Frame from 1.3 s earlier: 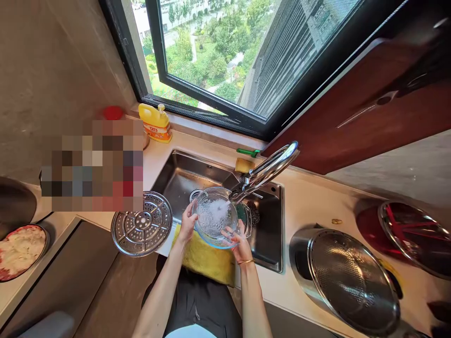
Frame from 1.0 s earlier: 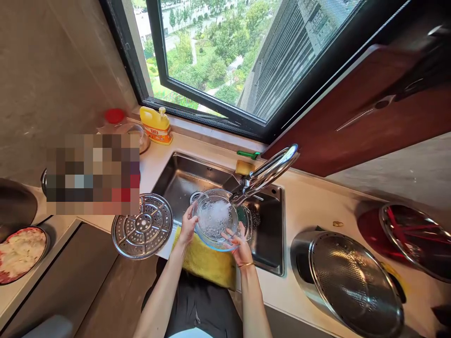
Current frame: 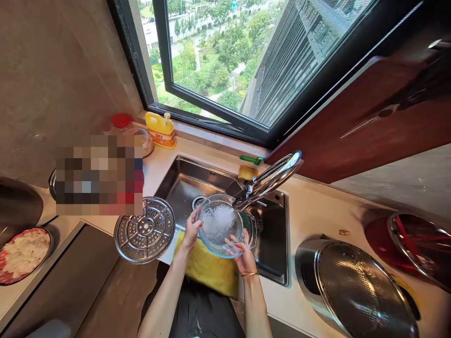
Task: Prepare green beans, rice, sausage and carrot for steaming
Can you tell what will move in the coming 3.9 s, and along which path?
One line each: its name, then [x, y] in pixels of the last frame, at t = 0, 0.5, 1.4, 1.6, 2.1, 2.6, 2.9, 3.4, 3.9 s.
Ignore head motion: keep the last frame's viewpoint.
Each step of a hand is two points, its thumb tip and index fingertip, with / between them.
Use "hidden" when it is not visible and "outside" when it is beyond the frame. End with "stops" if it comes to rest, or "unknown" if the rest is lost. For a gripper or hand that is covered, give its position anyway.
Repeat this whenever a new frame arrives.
clear glass bowl: [219, 224] [220, 224] [218, 225] [214, 225] [164, 204] [111, 159] [107, 156] [101, 150] [98, 144]
left hand: [202, 224]/[201, 207] [203, 223]/[202, 206] [198, 224]/[197, 207] [193, 225]/[192, 208] [128, 215]/[128, 198] [76, 177]/[84, 171] [83, 177]/[91, 175] [99, 175]/[103, 171] [82, 172]/[92, 165]
right hand: [236, 243]/[245, 230] [236, 244]/[246, 229] [232, 246]/[242, 227] [228, 246]/[239, 227] [185, 215]/[194, 194] [130, 154]/[139, 142] [118, 141]/[125, 138] [86, 127]/[101, 124] unknown

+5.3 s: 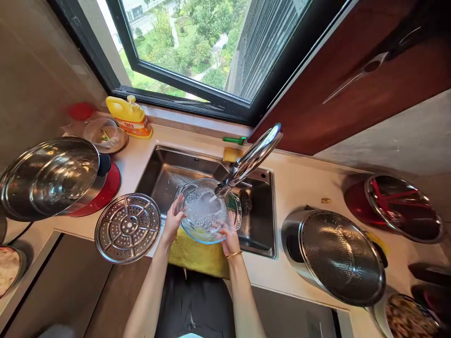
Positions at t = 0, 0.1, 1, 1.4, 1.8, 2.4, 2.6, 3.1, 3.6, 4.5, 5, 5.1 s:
clear glass bowl: [204, 211] [205, 212] [212, 209] [213, 209] [213, 209] [216, 213] [219, 212] [216, 212] [212, 208] [202, 211] [194, 209] [190, 208]
left hand: [185, 213]/[182, 195] [187, 211]/[183, 195] [199, 227]/[194, 206] [201, 228]/[193, 206] [201, 229]/[189, 208] [187, 191]/[196, 188] [194, 197]/[197, 193] [204, 231]/[198, 210] [200, 232]/[194, 210] [194, 234]/[184, 213] [184, 233]/[174, 213] [179, 233]/[168, 213]
right hand: [220, 230]/[231, 212] [221, 230]/[231, 212] [227, 230]/[237, 211] [227, 230]/[237, 210] [228, 230]/[237, 211] [231, 235]/[240, 216] [232, 235]/[243, 216] [231, 233]/[240, 212] [259, 194]/[250, 189] [257, 189]/[248, 184] [242, 190]/[237, 185] [220, 206]/[217, 196]

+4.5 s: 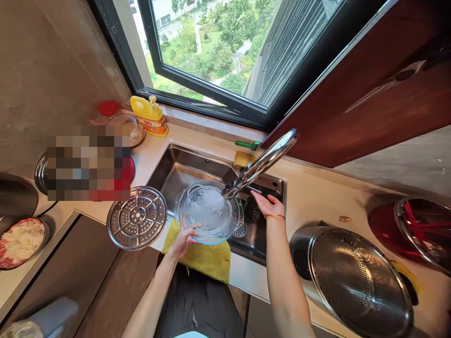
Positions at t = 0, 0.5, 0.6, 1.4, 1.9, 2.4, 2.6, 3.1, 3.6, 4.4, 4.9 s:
clear glass bowl: [206, 212] [199, 210] [195, 208] [103, 156] [86, 141] [86, 129] [77, 130] [97, 149] [148, 176] [204, 206] [205, 207]
left hand: [196, 234]/[188, 213] [187, 232]/[179, 211] [181, 230]/[173, 210] [62, 176]/[81, 171] [71, 163]/[88, 161] [84, 159]/[92, 151] [84, 156]/[91, 145] [80, 169]/[95, 163] unknown
right hand: [266, 198]/[256, 191] [249, 196]/[244, 191] [225, 209]/[222, 199] [122, 162]/[132, 142] [91, 129]/[100, 120] [77, 111]/[77, 102] [62, 119]/[61, 108] [112, 147]/[116, 120] [233, 195]/[238, 186] [247, 198]/[251, 194] [262, 196]/[256, 190]

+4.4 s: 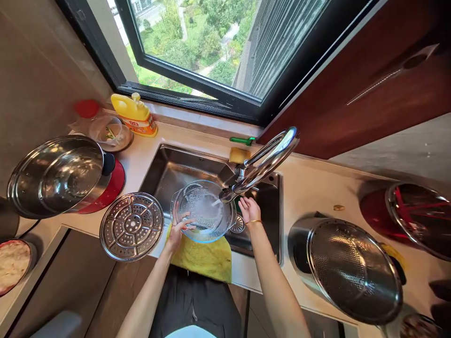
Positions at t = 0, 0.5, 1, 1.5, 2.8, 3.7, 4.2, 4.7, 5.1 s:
clear glass bowl: [203, 211] [207, 207] [208, 210] [201, 215] [4, 152] outside [259, 310] [348, 182] [346, 178]
left hand: [187, 224]/[180, 204] [188, 227]/[179, 205] [189, 230]/[178, 207] [184, 233]/[174, 210] [44, 178]/[77, 164] [9, 210]/[49, 192] [222, 260]/[210, 221] [303, 185]/[293, 178] [304, 186]/[293, 175]
right hand: [246, 199]/[249, 193] [261, 195]/[254, 189] [263, 198]/[256, 191] [271, 189]/[264, 183] [25, 133]/[42, 115] [79, 220]/[127, 184] [290, 302]/[318, 274] [343, 194]/[341, 182] [329, 193]/[328, 188]

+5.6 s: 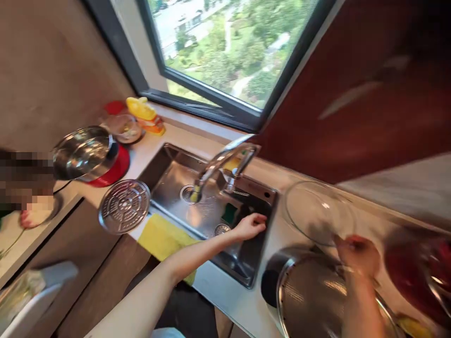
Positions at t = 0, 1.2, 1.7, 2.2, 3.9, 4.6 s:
clear glass bowl: [319, 212] [236, 191] stops
perforated steel steamer rack: [125, 206] [132, 183] [142, 185] [130, 169] [82, 144] [90, 153]
left hand: [264, 227]/[264, 220] [117, 197]/[128, 194] [119, 211]/[131, 193] [91, 190]/[105, 179] [31, 165]/[40, 156] [52, 156]/[47, 148]

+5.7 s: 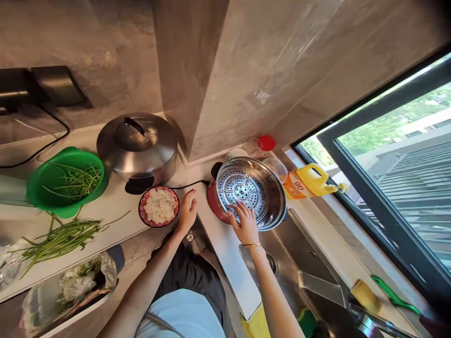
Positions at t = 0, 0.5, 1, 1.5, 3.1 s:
red dish of rice: [159, 207] [159, 207] [163, 212] [252, 194] [262, 212]
left hand: [195, 200]/[197, 191] [161, 211]/[164, 205] [142, 218]/[145, 213] [231, 181]/[234, 187] [260, 259]/[265, 248]
right hand: [230, 212]/[230, 206] [184, 212]/[187, 204] [186, 211]/[184, 202] [268, 209]/[269, 200] [281, 324]/[271, 307]

